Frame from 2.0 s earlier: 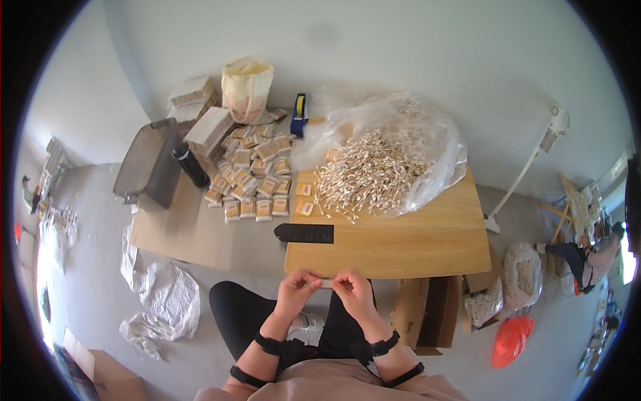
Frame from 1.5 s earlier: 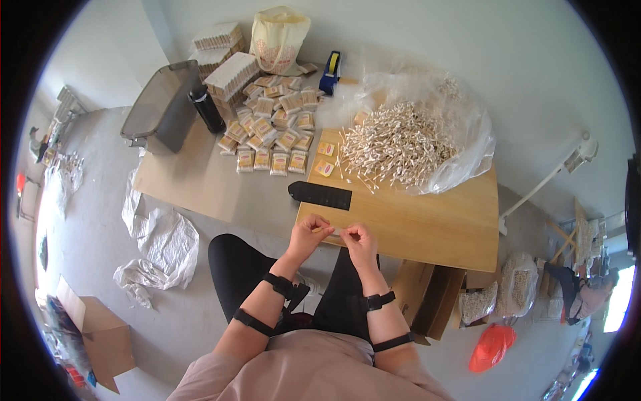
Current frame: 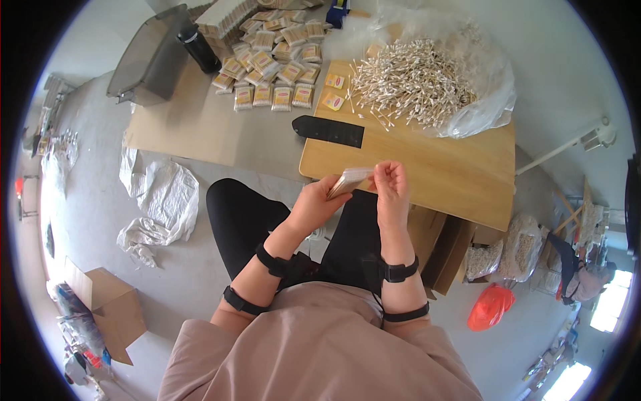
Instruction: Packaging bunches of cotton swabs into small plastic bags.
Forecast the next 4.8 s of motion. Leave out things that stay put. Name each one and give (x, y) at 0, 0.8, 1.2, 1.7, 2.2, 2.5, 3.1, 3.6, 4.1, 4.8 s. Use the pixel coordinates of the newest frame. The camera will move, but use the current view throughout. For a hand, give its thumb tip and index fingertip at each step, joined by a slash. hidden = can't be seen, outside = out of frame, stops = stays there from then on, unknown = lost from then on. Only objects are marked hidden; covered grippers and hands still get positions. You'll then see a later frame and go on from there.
filled cotton swab packet with yellow label: (350, 182) (356, 183) (359, 190) (338, 224) (338, 221) (333, 221) (343, 225) (306, 164) (323, 30) (323, 30)
left hand: (352, 201)/(351, 184) (324, 172)/(337, 165) (343, 183)/(348, 178) (346, 215)/(346, 208) (335, 211)/(334, 209) (331, 209)/(330, 209) (339, 225)/(332, 221) (297, 158)/(294, 159) (323, 88)/(320, 86) (336, 73)/(337, 55)
right hand: (379, 164)/(378, 167) (386, 175)/(378, 183) (390, 176)/(383, 186) (343, 203)/(352, 207) (348, 220)/(354, 219) (347, 223)/(355, 222) (351, 226)/(357, 224) (376, 170)/(380, 173) (384, 147)/(388, 152) (379, 151)/(384, 155)

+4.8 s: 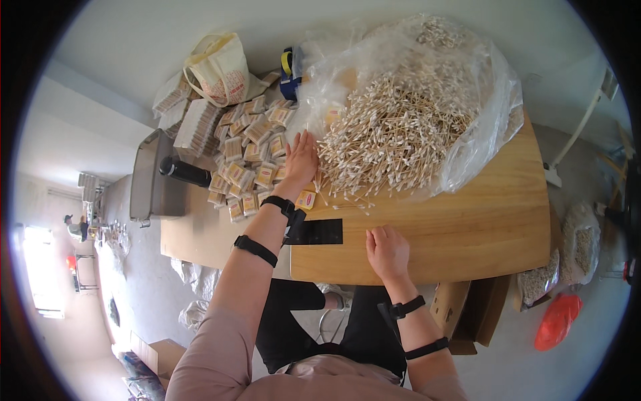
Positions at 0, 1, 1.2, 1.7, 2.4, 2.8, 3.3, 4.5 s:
small empty clear plastic bag: (301, 135) (330, 232) (335, 265) (282, 273) (292, 288) (312, 296) (315, 303) (286, 228)
left hand: (313, 153)/(309, 133) (311, 220)/(319, 223) (327, 268)/(331, 273) (286, 274)/(293, 280) (296, 288)/(298, 292) (312, 306)/(309, 305) (315, 306)/(308, 285) (289, 235)/(286, 220)
right hand: (370, 233)/(376, 237) (369, 233)/(375, 235) (342, 264)/(342, 265) (290, 286)/(284, 277) (296, 299)/(286, 287) (322, 309)/(319, 307) (318, 303)/(313, 293) (371, 236)/(369, 232)

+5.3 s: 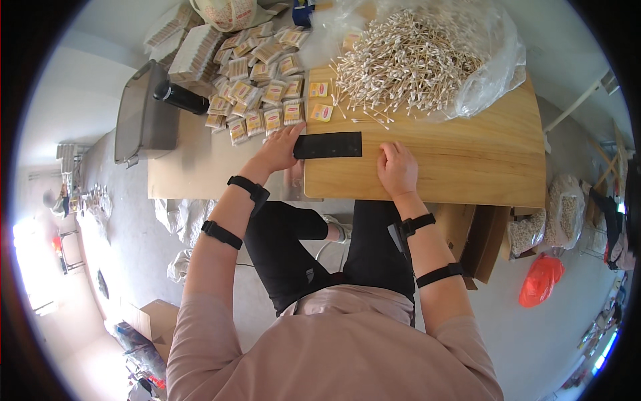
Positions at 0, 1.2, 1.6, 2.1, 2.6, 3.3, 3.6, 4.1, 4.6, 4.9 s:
small empty clear plastic bag: (291, 147) (302, 146) (311, 145) (310, 144) (304, 147) stops
small bunch of cotton swabs: hidden hidden hidden hidden hidden (372, 130) (372, 146) (368, 157) stops
left hand: (296, 155)/(304, 122) (307, 160)/(312, 119) (318, 159)/(321, 125) (328, 152)/(327, 127) (364, 133)/(361, 117) (343, 114)/(344, 113) (363, 134)/(362, 133) (360, 149)/(364, 144) (362, 160)/(361, 157) (360, 159)/(358, 156)
right hand: (384, 155)/(384, 151) (382, 153)/(383, 150) (382, 155)/(383, 150) (381, 152)/(384, 149) (383, 153)/(385, 149) (388, 136)/(389, 135) (387, 151)/(389, 151) (385, 166)/(384, 166) stops

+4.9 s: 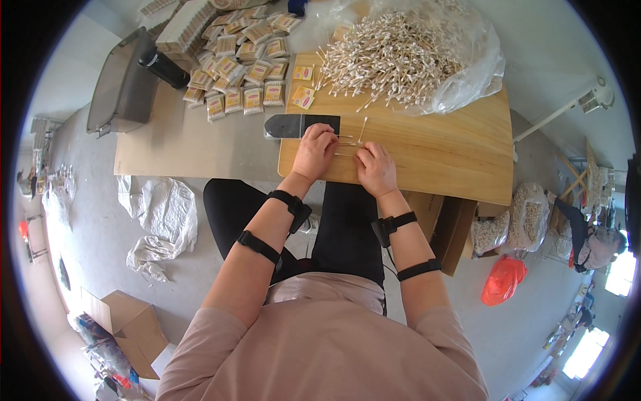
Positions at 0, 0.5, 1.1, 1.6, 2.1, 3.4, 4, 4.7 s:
left hand: (336, 144)/(335, 141) (333, 146)/(337, 137) (339, 146)/(337, 137) (335, 142)/(334, 131) (346, 147)/(345, 126) (342, 145)/(341, 126) stops
right hand: (358, 157)/(359, 154) (362, 134)/(367, 131) (360, 112)/(362, 106) (365, 133)/(366, 131) (357, 125)/(356, 121) (341, 113)/(345, 112) (343, 114)/(351, 114) (363, 120)/(366, 122)

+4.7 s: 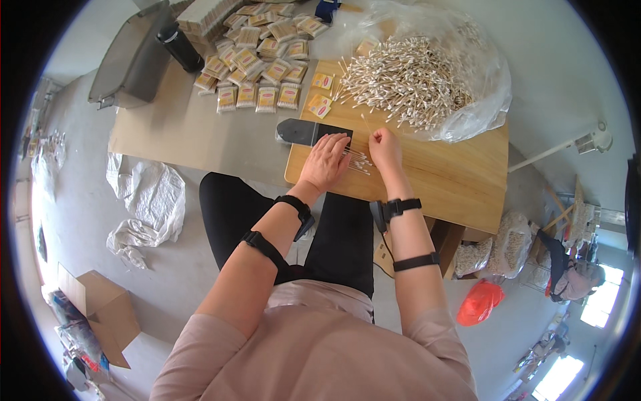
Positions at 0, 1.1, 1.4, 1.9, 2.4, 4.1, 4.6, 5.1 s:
left hand: (348, 156)/(348, 139) (349, 158)/(352, 140) (351, 159)/(355, 144) (347, 154)/(351, 136) (345, 138)/(343, 119) unknown
right hand: (371, 137)/(373, 139) (366, 146)/(368, 139) (373, 122)/(376, 113) (370, 147)/(370, 144) (350, 173)/(378, 149) (368, 169)/(362, 165) (370, 168)/(363, 162) (368, 167)/(364, 159)

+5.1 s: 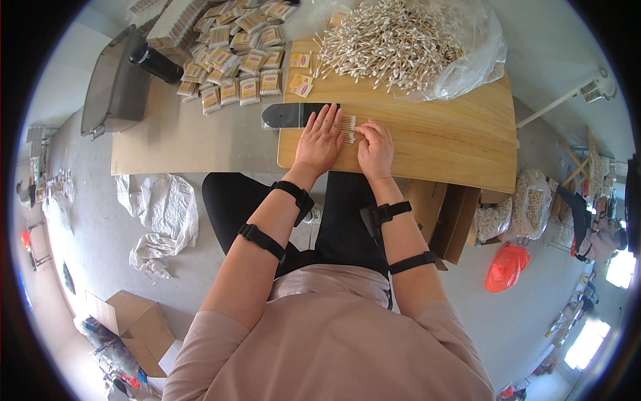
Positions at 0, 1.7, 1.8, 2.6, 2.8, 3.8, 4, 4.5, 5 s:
small bunch of cotton swabs: (345, 129) (346, 129) (346, 129) (345, 130) (345, 130) (347, 128) (346, 127) (340, 128) (330, 132)
single wooden cotton swab: hidden hidden hidden hidden (350, 137) (376, 138) (386, 132) (384, 136) (365, 173)
right hand: (365, 138)/(359, 131) (361, 136)/(358, 121) (361, 136)/(358, 121) (364, 136)/(360, 135) (360, 135)/(360, 135) (391, 143)/(391, 144) (394, 146)/(398, 142) (383, 137)/(384, 130) (370, 175)/(372, 169)

